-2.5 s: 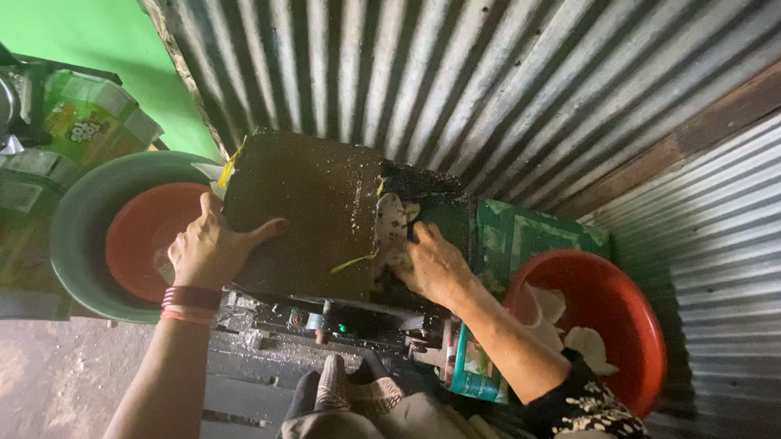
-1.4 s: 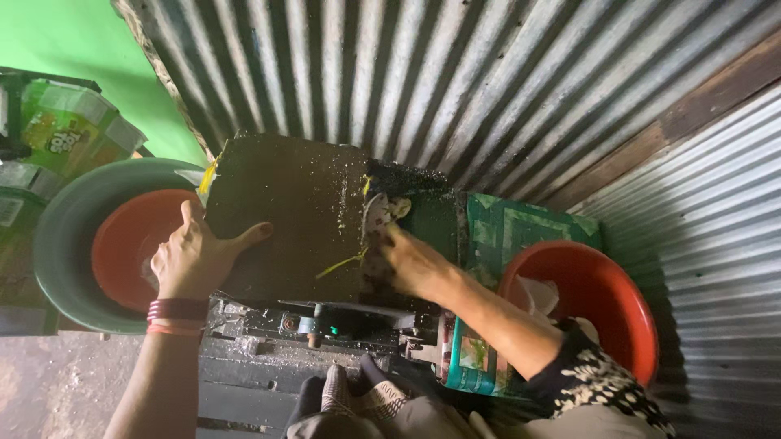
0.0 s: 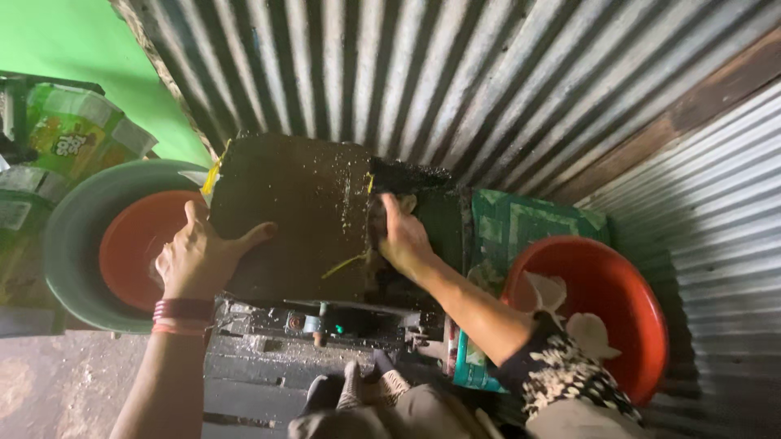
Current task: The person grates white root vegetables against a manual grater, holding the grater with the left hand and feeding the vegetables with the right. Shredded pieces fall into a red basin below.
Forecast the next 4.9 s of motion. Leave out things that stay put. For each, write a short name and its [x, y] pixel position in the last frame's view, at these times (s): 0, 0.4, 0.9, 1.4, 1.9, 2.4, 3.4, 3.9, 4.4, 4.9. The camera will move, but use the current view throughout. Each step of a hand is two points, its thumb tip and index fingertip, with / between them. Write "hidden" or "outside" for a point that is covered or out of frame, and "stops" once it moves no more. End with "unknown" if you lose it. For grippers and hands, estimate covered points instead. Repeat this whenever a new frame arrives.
white root vegetable slice: [388, 226] [391, 238] [383, 234] [381, 238] [382, 243] [387, 267] [378, 256] stops
right hand: [385, 232]/[381, 188] [423, 239]/[408, 222] [411, 263]/[405, 253] [408, 264]/[405, 253] [397, 282]/[399, 268] [408, 285]/[415, 268] [401, 263]/[397, 257] [389, 261]/[377, 250] [395, 264]/[388, 253] [393, 267]/[392, 266]

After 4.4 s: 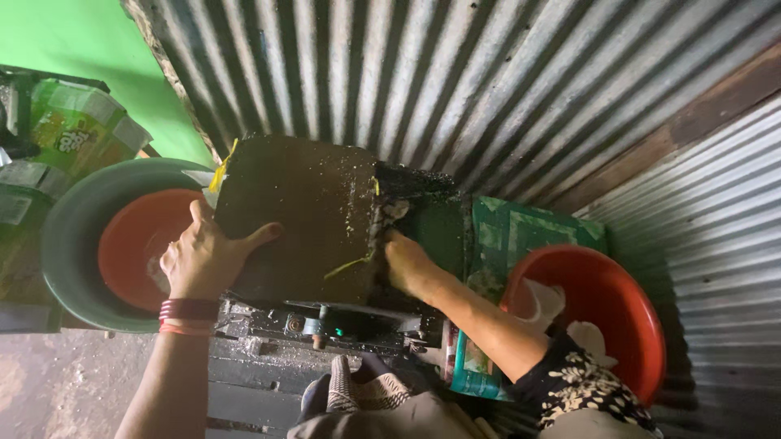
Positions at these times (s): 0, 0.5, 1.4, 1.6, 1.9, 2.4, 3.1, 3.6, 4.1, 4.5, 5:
white root vegetable slice: [382, 248] [380, 251] [380, 253] [379, 252] [388, 215] [388, 223] [386, 229] [386, 228] hidden hidden hidden
white root vegetable slice: [544, 326] [544, 326] [544, 326] [544, 326] [544, 326] [544, 326] [544, 326] [544, 326] [544, 326] [543, 316] [530, 234]
left hand: [279, 229]/[207, 213] [278, 231]/[205, 214] [281, 232]/[209, 218] [278, 230]/[207, 214] [275, 231]/[208, 213] [277, 232]/[206, 207] [279, 235]/[206, 210] [281, 234]/[210, 212] [278, 234]/[204, 210] [273, 225]/[200, 197] [276, 230]/[206, 213]
right hand: [397, 265]/[391, 254] [396, 268]/[395, 266] [390, 268]/[387, 271] [399, 264]/[398, 260] [411, 216]/[395, 203] [390, 247]/[386, 237] [398, 239]/[389, 234] [402, 233]/[402, 230] [399, 235]/[392, 211] [539, 316]/[545, 305] [543, 250]/[551, 210]

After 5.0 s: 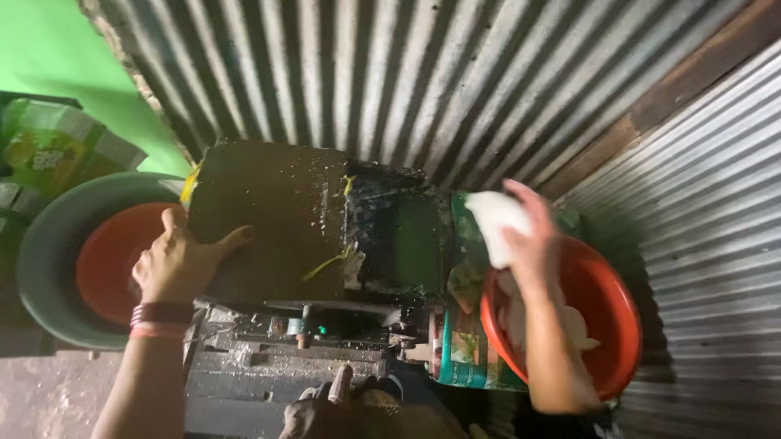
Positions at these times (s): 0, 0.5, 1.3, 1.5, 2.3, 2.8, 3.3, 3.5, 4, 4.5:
white root vegetable slice: [495, 223] [369, 204] [359, 227] [359, 230] [356, 236] [362, 239] stops
right hand: [512, 239]/[514, 199] [396, 212]/[381, 191] [389, 242]/[387, 239] [386, 242]/[388, 242] [377, 251]/[377, 248] [391, 246]/[392, 249] [386, 248]/[385, 250] [383, 245]/[388, 249] [380, 241]/[381, 244] [373, 250]/[374, 253]

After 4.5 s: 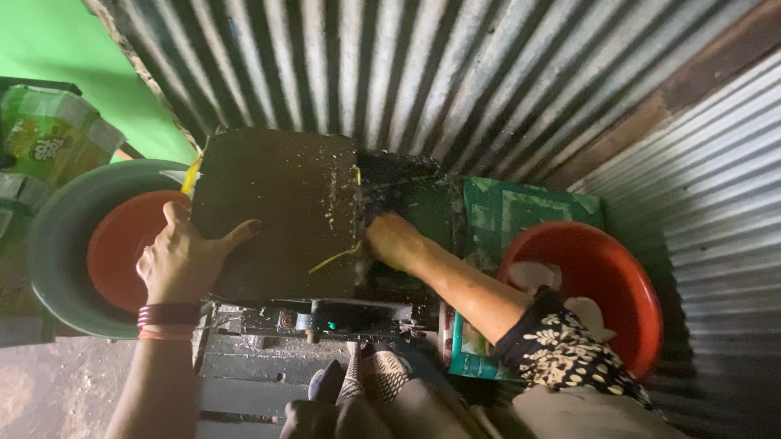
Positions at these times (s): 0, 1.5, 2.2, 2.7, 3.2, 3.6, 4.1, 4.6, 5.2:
white root vegetable slice: [533, 276] [380, 228] [375, 232] [373, 233] [371, 228] [371, 229] stops
right hand: [380, 244]/[382, 247] [411, 226]/[387, 216] [396, 247]/[380, 237] [393, 252]/[391, 240] [390, 249]/[386, 233] [401, 235]/[398, 235] [391, 236]/[394, 239] [386, 251]/[392, 233] [393, 234]/[393, 238]

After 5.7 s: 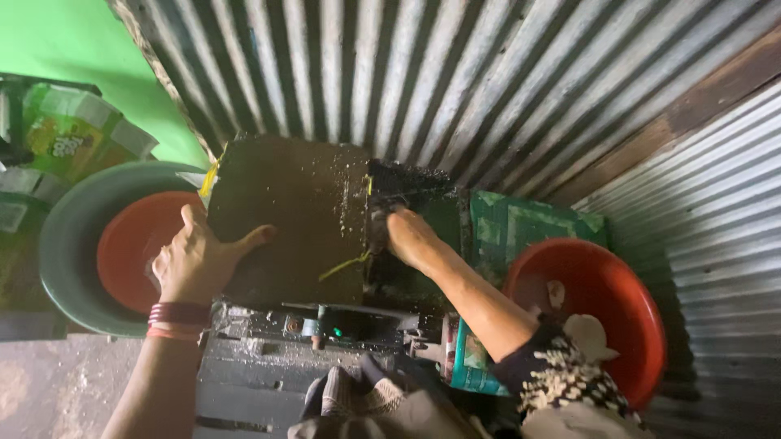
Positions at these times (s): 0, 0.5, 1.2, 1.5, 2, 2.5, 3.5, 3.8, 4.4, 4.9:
white root vegetable slice: [556, 307] [556, 307] [556, 307] [556, 307] [556, 307] [556, 307] [556, 307] [556, 307] [553, 322] [536, 306]
left hand: [272, 232]/[204, 220] [273, 233]/[201, 212] [273, 230]/[186, 207] [273, 229]/[202, 215] [273, 228]/[203, 209] [270, 227]/[198, 212] [276, 230]/[204, 210] [273, 231]/[201, 215] [250, 227]/[208, 207] [268, 224]/[194, 197]
right hand: [397, 234]/[392, 231] [397, 234]/[399, 238] [389, 235]/[387, 236] [383, 227]/[387, 214] [376, 216]/[385, 210] [392, 240]/[408, 235] [388, 242]/[394, 241] [388, 239]/[389, 240] [547, 301]/[547, 295] [546, 324]/[544, 320]

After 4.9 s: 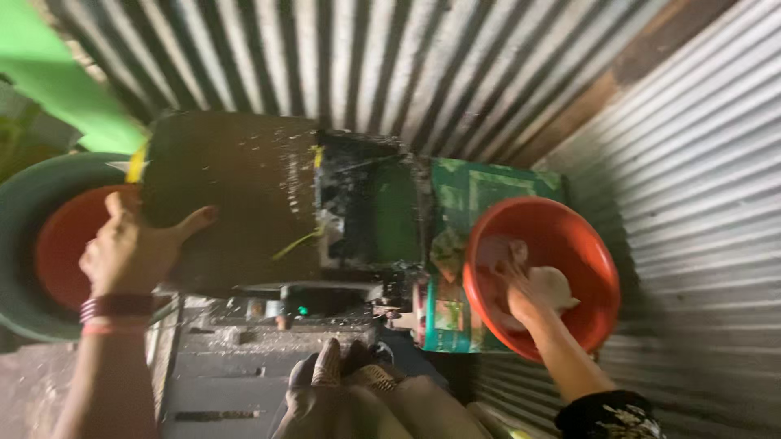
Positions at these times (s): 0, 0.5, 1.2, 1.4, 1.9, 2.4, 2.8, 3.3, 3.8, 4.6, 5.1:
white root vegetable slice: [500, 274] [476, 215] [329, 237] [323, 236] [331, 227] [328, 224] [327, 220] [338, 224] [330, 223] [332, 242] [329, 235]
left hand: [213, 220]/[129, 201] [217, 220]/[144, 216] [212, 224]/[138, 219] stops
right hand: [518, 292]/[516, 288] [500, 216]/[501, 201] [370, 248]/[358, 239] [351, 251]/[334, 235] [368, 240]/[369, 234] [366, 236]/[369, 231] [362, 231]/[352, 216] [354, 235]/[362, 211] [362, 234]/[357, 219] [367, 253]/[368, 242] [363, 241]/[360, 225]

